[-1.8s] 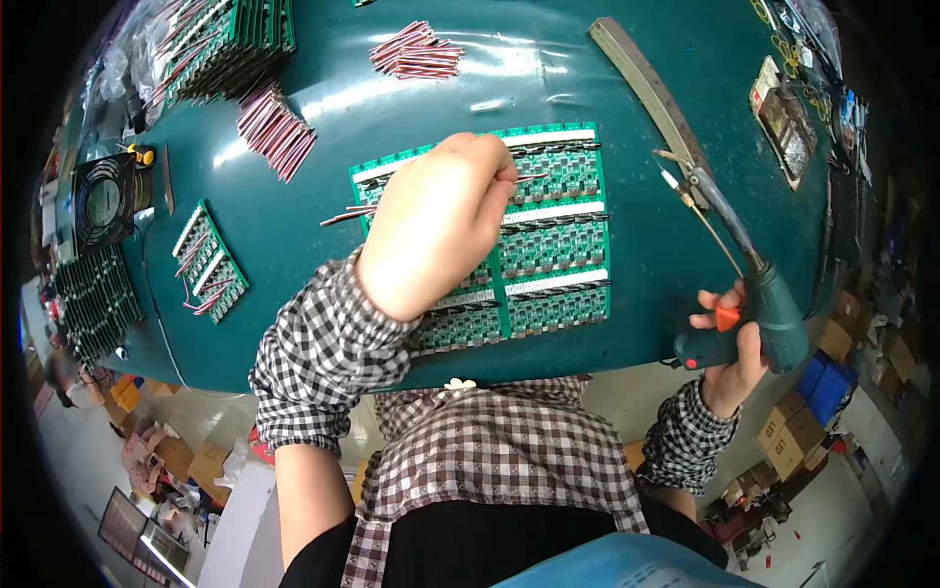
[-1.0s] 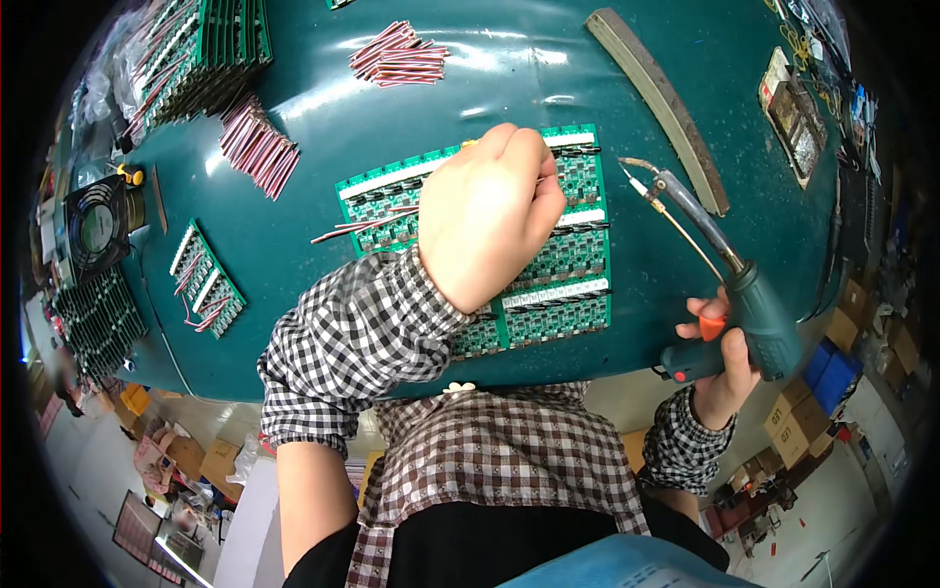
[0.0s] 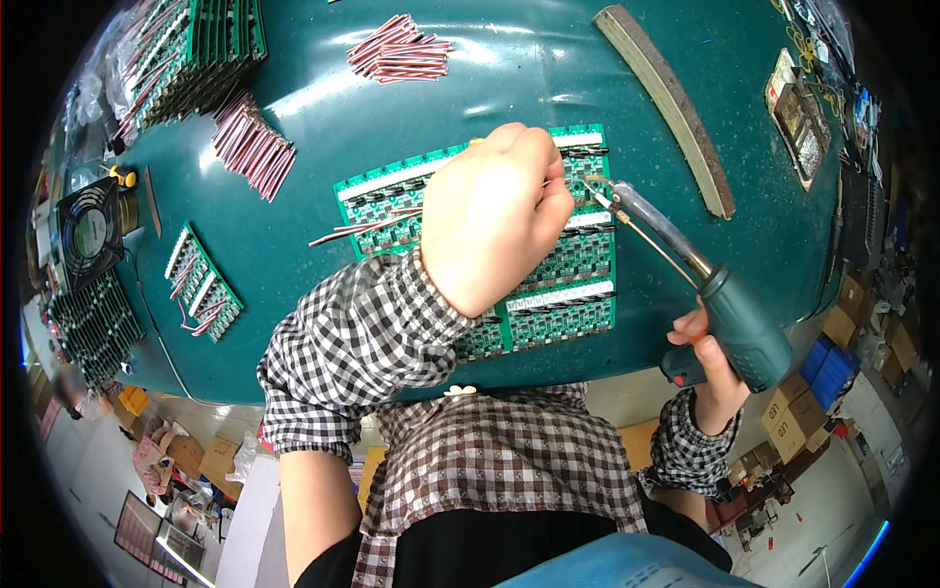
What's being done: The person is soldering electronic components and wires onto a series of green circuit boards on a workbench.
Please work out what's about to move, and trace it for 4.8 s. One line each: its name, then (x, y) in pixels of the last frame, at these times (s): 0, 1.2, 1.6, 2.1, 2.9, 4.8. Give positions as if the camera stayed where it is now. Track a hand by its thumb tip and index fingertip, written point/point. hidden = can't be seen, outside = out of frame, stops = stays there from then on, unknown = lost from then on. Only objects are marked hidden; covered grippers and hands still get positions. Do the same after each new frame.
right hand: (697, 341)/(701, 310) (698, 340)/(702, 326) (698, 338)/(698, 332) (702, 343)/(707, 315) (700, 349)/(705, 318) (705, 354)/(710, 303)

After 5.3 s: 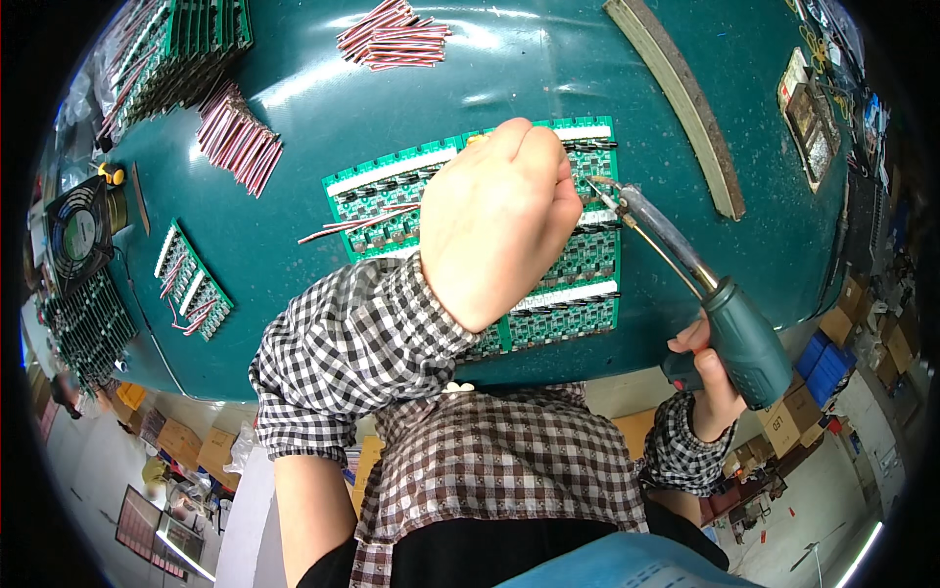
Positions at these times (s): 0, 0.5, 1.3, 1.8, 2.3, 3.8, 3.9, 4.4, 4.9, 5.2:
green soldering gun: (728, 307) (729, 307) (724, 306) (724, 306) (727, 308) (755, 273) (755, 273) (760, 273) (774, 272) (768, 259)
green circuit board panel: (568, 244) (568, 244) (568, 244) (568, 244) (568, 244) (568, 244) (568, 244) (568, 244) (562, 257) (584, 315)
short red, white and black wire: hidden hidden hidden hidden hidden (537, 191) (537, 191) (537, 191) (555, 218) (534, 282)
right hand: (696, 356)/(702, 323) (693, 355)/(702, 323) (694, 358)/(700, 304) (691, 355)/(702, 303) (693, 353)/(703, 317) (755, 311)/(720, 268) (755, 311)/(721, 269) (762, 315)/(725, 271) (776, 300)/(744, 262) (772, 280)/(742, 248)

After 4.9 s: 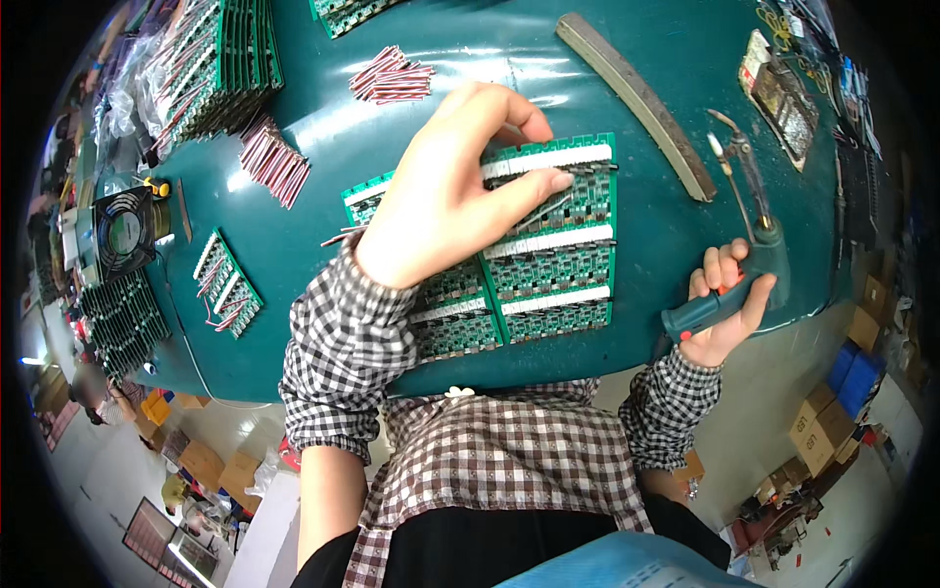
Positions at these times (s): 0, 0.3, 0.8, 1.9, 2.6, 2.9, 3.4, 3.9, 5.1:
green soldering gun: (768, 253) (761, 241) (762, 229) (761, 231) (751, 244) (698, 253) (755, 269) hidden (528, 185)
green circuit board panel: (549, 247) (555, 274) (524, 323) (532, 307) (553, 230) (548, 210) (584, 238) stops
short red, white and black wire: (542, 215) (511, 251) (490, 310) (503, 282) (529, 174) (523, 153) (533, 173) (546, 199) (546, 199)
left hand: (543, 184)/(530, 137) (505, 208)/(471, 158) (456, 270)/(412, 213) (485, 236)/(456, 190) (507, 156)/(505, 132) (495, 135)/(494, 114) (524, 148)/(527, 135) (390, 141)/(392, 93) (257, 185)/(275, 169)
right hand: (774, 280)/(737, 248) (768, 262)/(733, 235) (765, 248)/(734, 225) (767, 253)/(733, 228) (752, 265)/(722, 236) (699, 284)/(674, 253) (754, 295)/(729, 260) unknown

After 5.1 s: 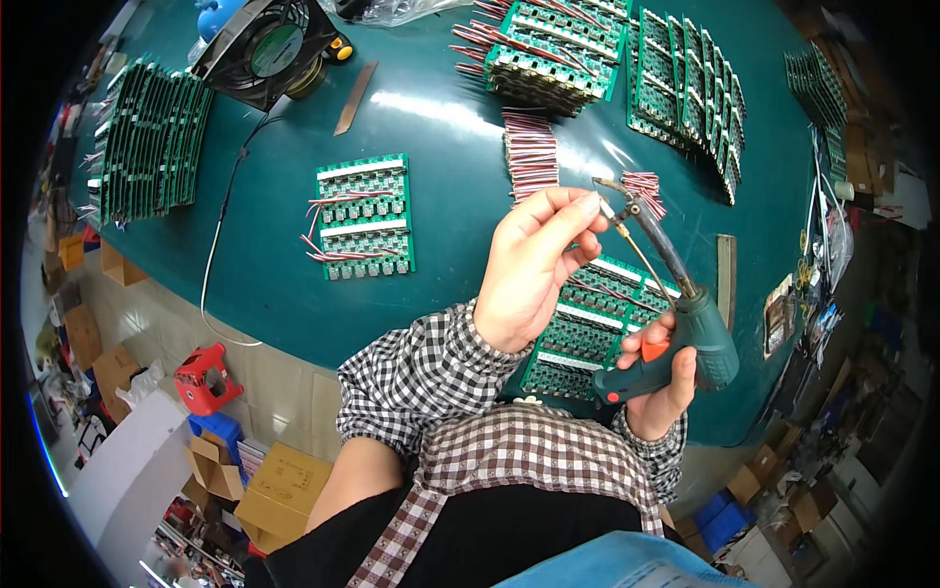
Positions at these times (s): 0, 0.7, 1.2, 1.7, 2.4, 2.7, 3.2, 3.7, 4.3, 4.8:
green soldering gun: (696, 315) (856, 458) (817, 424) (772, 389) (739, 374) hidden hidden hidden (758, 356) (758, 366)
red, white and black wire: hidden hidden hidden (519, 148) (551, 203) (577, 216) (619, 240) (628, 260) (603, 239) (631, 286)
left hand: (585, 202)/(595, 203) (514, 172)/(514, 160) (527, 156)/(524, 149) (520, 155)/(515, 145) (583, 207)/(577, 200) (608, 224)/(602, 214) (620, 245)/(616, 240) (626, 262)/(622, 257) (598, 240)/(599, 234) (640, 294)/(639, 283)
right hand: (693, 351)/(664, 315) (841, 475)/(846, 448) unknown

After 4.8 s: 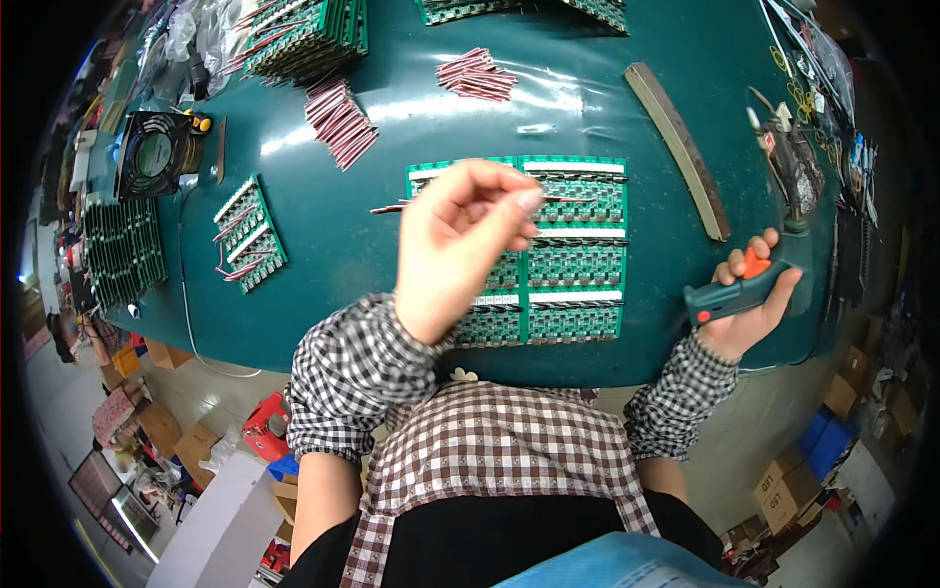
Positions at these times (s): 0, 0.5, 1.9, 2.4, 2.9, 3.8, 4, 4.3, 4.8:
green soldering gun: (795, 250) (707, 225) (693, 269) (719, 273) (832, 300) (824, 313) (819, 312) (830, 316) (807, 286)
red, white and black wire: (514, 197) (604, 271) (498, 175) (516, 185) (544, 228) (555, 231) (563, 233) stops
left hand: (531, 202)/(529, 188) (600, 283)/(607, 265) (495, 184)/(511, 177) (514, 186)/(522, 176) (540, 237)/(535, 215) (550, 239)/(545, 231) (554, 242)/(550, 234) stops
right hand: (797, 277)/(768, 234) (635, 274)/(669, 221) (697, 319)/(656, 278) (725, 318)/(684, 273) (817, 313)/(820, 301) (822, 333)/(805, 309) (820, 321)/(805, 304) (827, 326)/(813, 310) (784, 303)/(806, 298)

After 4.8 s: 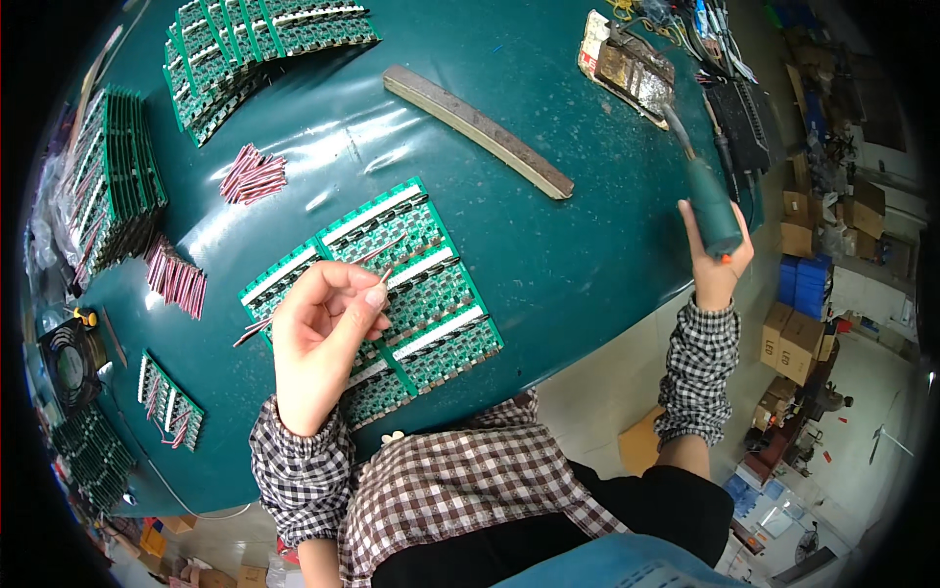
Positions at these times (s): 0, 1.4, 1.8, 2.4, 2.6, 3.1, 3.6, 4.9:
green soldering gun: (702, 179) (730, 197) (749, 198) (747, 216) (746, 244) (700, 244) (636, 204) (645, 222)
red, white and black wire: (380, 282) (387, 288) (387, 288) (385, 290) (395, 290) (379, 292) hidden (338, 262)
left hand: (375, 293)/(371, 286) (380, 298)/(378, 291) (380, 301)/(377, 290) (381, 303)/(377, 293) (387, 304)/(384, 294) (373, 304)/(369, 297) (334, 285)/(334, 278) (341, 265)/(335, 261)
right hand: (684, 209)/(707, 191) (741, 205)/(713, 203) (758, 207)/(738, 200) (737, 234)/(725, 224) (758, 273)/(723, 258) (717, 266)/(671, 263) (658, 219)/(615, 215) (663, 247)/(614, 234)

